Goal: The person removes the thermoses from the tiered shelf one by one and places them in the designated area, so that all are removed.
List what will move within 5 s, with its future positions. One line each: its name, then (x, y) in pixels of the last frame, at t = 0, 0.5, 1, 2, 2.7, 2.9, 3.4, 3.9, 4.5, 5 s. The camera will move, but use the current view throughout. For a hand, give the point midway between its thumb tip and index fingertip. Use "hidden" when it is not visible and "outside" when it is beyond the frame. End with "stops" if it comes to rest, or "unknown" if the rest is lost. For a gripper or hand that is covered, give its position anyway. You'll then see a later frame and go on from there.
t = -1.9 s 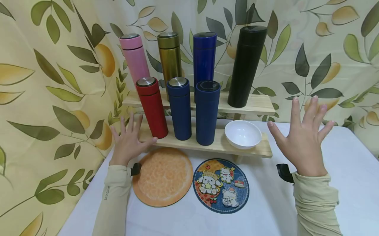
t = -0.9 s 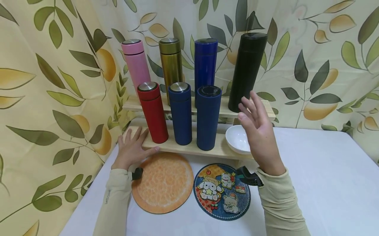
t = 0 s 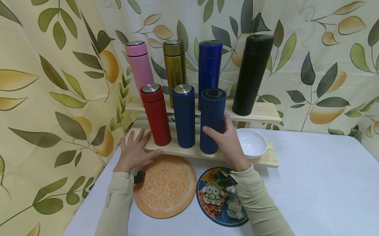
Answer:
navy thermos with black top: (211, 121) (211, 121) (211, 122) (267, 104) (322, 101) (327, 103) (322, 112) (306, 121) (296, 125) (295, 124)
right hand: (218, 117) (215, 121) (214, 120) (261, 107) (313, 104) (317, 105) (317, 110) (306, 118) (297, 123) (297, 125)

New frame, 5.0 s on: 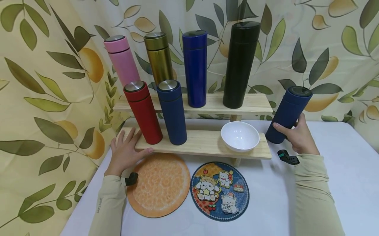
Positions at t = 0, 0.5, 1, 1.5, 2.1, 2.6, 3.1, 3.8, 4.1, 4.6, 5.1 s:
right hand: (290, 115) (286, 127) (284, 129) (284, 127) (312, 98) (326, 79) (292, 79) (219, 88) (195, 96) (185, 108) (180, 115)

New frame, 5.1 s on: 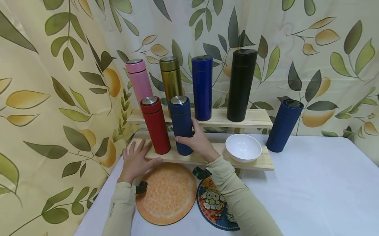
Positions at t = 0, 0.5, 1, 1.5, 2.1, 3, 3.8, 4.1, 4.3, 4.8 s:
navy thermos with silver top: (182, 125) (182, 125) (179, 124) (190, 114) (222, 103) (285, 103) (329, 115) (330, 119) (331, 120) (321, 124)
right hand: (188, 126) (186, 126) (183, 124) (193, 112) (223, 102) (282, 99) (320, 111) (325, 114) (327, 115) (320, 119)

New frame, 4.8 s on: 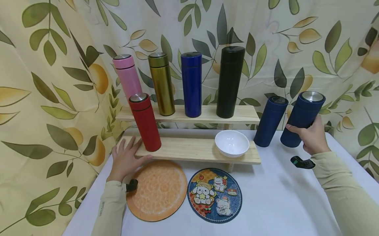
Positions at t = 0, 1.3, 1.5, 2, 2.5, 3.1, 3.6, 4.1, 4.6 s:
navy thermos with silver top: (302, 119) (295, 123) stops
right hand: (303, 115) (298, 123) (299, 129) (321, 106) (324, 85) (291, 73) (246, 80) (208, 96) (180, 111)

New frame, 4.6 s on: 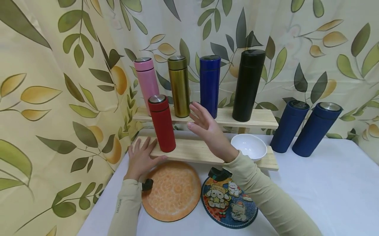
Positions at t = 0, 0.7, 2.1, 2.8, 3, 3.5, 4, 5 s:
red thermos: (163, 124) (163, 124) (170, 125) (190, 113) (197, 112) (221, 111) (251, 115) (317, 124)
right hand: (198, 113) (175, 116) (171, 122) (192, 110) (199, 110) (223, 110) (251, 112) (313, 117)

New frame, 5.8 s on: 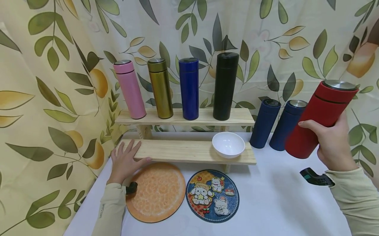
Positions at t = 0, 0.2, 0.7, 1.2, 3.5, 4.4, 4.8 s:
red thermos: (319, 119) (324, 120) (332, 121) (328, 122) (309, 125) stops
right hand: (318, 110) (323, 110) (330, 112) (328, 111) (341, 80) (263, 84) (239, 89)

